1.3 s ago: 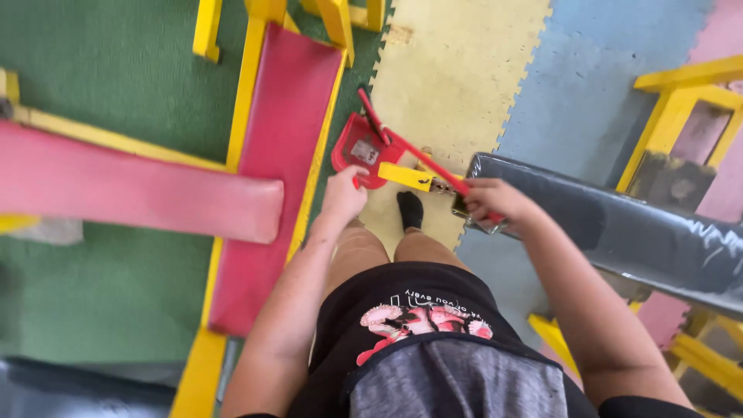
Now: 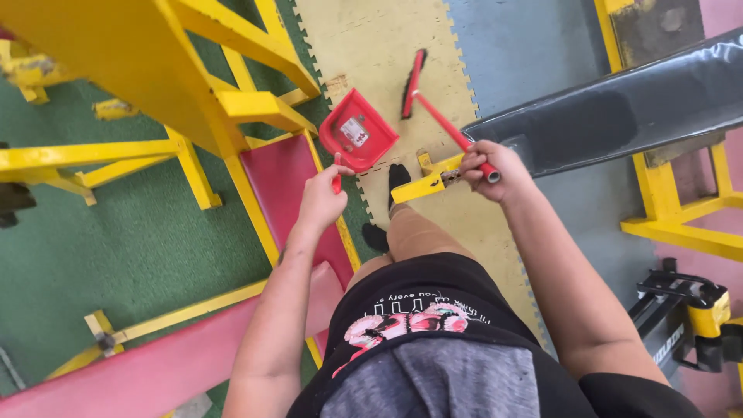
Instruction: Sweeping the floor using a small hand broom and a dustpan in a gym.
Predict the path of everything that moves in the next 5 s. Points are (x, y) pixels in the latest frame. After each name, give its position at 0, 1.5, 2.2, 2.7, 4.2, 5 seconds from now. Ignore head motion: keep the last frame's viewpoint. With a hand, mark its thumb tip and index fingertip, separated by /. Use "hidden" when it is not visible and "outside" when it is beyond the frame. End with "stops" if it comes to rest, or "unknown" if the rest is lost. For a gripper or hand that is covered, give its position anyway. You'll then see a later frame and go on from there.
red long-handled dustpan: (356, 134) (395, 53) (391, 47) (382, 42) outside outside
red broom with black bristles: (439, 118) (496, 76) (447, 73) (410, 85) outside (575, 30)
left hand: (337, 193)/(350, 174) (370, 83)/(383, 76) (356, 69)/(372, 53) (339, 68)/(349, 56) outside outside/(546, 0)
right hand: (471, 146)/(476, 150) (472, 122)/(468, 123) (456, 129)/(456, 118) (377, 138)/(382, 140) (619, 41)/(612, 41) (583, 87)/(572, 84)

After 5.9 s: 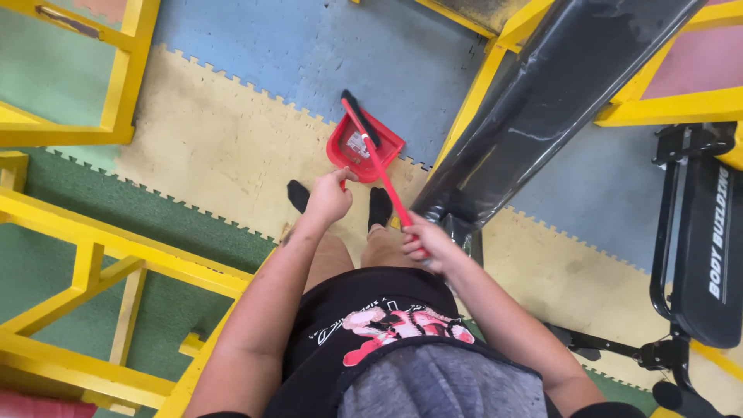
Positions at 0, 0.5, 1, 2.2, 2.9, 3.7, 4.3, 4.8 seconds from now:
red long-handled dustpan: (360, 147) (295, 127) (206, 91) (186, 109) (185, 15) outside (175, 17) (145, 53)
red broom with black bristles: (381, 170) (421, 106) (283, 105) (235, 119) outside (253, 14) outside (203, 54)
left hand: (343, 190)/(354, 177) (239, 173)/(251, 151) (198, 126)/(204, 103) (176, 131)/(185, 112) (169, 76)/(173, 54) (183, 46)/(187, 33) (185, 61)/(189, 49) (141, 93)/(147, 78)
right hand: (407, 228)/(406, 206) (435, 150)/(436, 154) (286, 183)/(293, 164) (276, 164)/(279, 156) outside (321, 44)/(319, 48) (316, 26)/(313, 19) (265, 96)/(271, 76)

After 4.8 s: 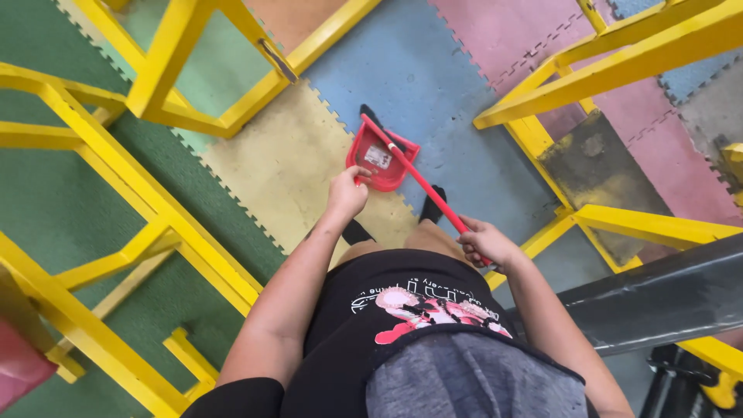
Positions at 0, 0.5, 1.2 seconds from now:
red long-handled dustpan: (380, 159) (349, 109) (350, 32)
red broom with black bristles: (418, 178) (457, 87) outside
left hand: (359, 184)/(368, 174) (330, 137)/(334, 125) (334, 66)/(338, 56)
right hand: (460, 241)/(458, 216) (483, 136)/(480, 127) (442, 46)/(443, 47)

